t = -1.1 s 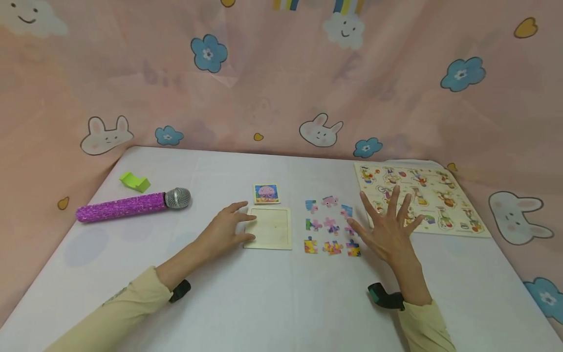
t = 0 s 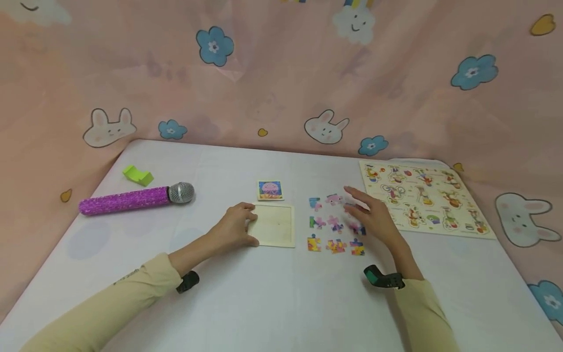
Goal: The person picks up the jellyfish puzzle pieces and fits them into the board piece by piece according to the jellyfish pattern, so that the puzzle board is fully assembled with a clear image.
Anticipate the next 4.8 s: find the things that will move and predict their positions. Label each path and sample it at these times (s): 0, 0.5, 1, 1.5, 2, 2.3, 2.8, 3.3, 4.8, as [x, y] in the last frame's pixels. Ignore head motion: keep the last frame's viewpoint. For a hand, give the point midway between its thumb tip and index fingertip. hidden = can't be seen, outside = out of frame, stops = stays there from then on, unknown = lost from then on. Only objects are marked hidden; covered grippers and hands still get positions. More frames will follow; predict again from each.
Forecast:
blue corner puzzle piece with pink lower right: [315, 203] [315, 203] [315, 203] [315, 203] [317, 196] [307, 198] [288, 202] [270, 208] [259, 210]
right hand: [352, 198] [329, 199] [327, 202] [325, 200] [328, 195] [321, 196] [301, 199] [284, 204] [272, 206]

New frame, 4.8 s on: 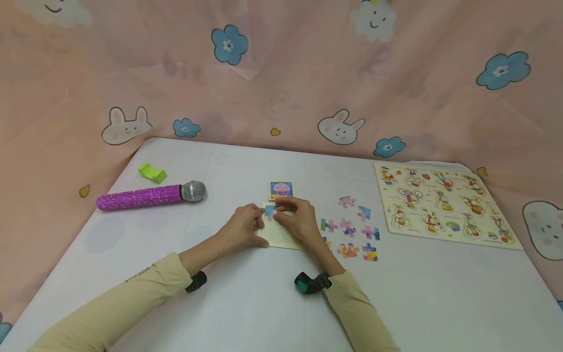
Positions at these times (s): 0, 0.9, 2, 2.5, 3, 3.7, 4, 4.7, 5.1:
pink jellyfish face puzzle piece: [347, 201] [347, 201] [347, 201] [345, 202] [343, 199] [323, 202] [312, 204] [289, 211] [284, 212]
right hand: [283, 207] [325, 196] [357, 199] [355, 198] [355, 197] [334, 199] [324, 202] [301, 208] [296, 209]

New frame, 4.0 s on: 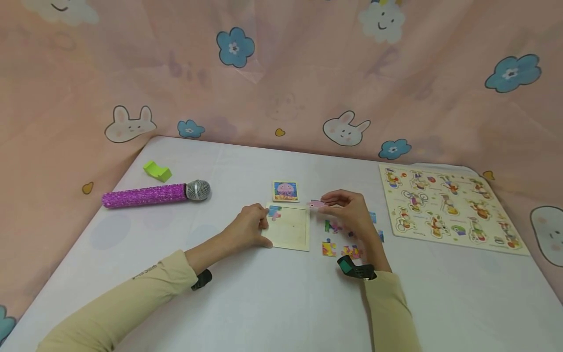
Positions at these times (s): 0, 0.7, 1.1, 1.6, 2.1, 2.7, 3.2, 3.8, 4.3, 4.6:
pink jellyfish face puzzle piece: [317, 205] [293, 212] [288, 213] stops
right hand: [328, 203] [305, 209] [300, 210] [296, 210] [296, 211] [301, 206] [329, 197] [364, 202] [378, 213] [379, 214]

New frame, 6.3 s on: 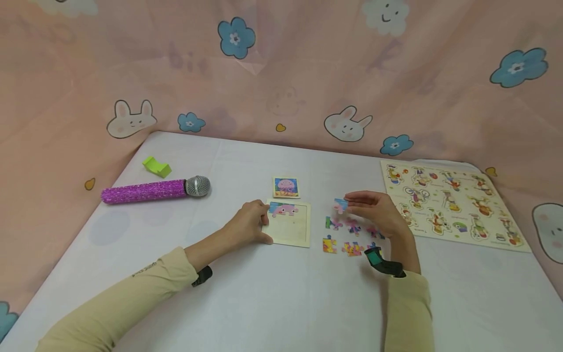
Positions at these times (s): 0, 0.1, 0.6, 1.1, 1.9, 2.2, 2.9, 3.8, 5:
blue corner puzzle piece with pink lower left: [340, 205] [337, 205] [325, 206] [311, 209] [300, 211] stops
right hand: [354, 203] [351, 203] [338, 203] [324, 206] [312, 208] [312, 208] [312, 209] [318, 205] [344, 224]

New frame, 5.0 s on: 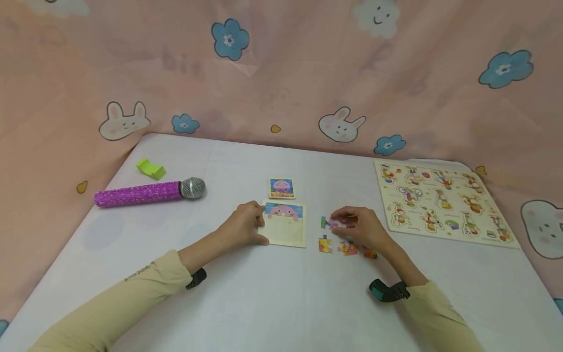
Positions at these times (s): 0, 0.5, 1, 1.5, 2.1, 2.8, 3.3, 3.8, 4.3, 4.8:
green and pink edge puzzle piece: [329, 222] [329, 222] [324, 222] [318, 222] [295, 223] [277, 221] [273, 220] stops
right hand: [340, 224] [339, 223] [335, 222] [329, 221] [308, 221] [290, 218] [286, 217] stops

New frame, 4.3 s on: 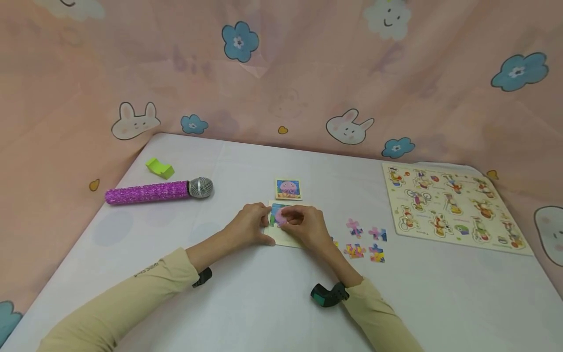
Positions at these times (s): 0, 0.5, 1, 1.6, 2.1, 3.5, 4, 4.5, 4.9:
pink and purple tentacle puzzle piece: [355, 227] [355, 227] [355, 227] [355, 227] [355, 227] [353, 220] [351, 221] [351, 220] [349, 216]
right hand: [289, 218] [291, 216] [307, 215] [334, 214] [356, 218] [364, 220] [362, 220] [362, 220] [362, 214]

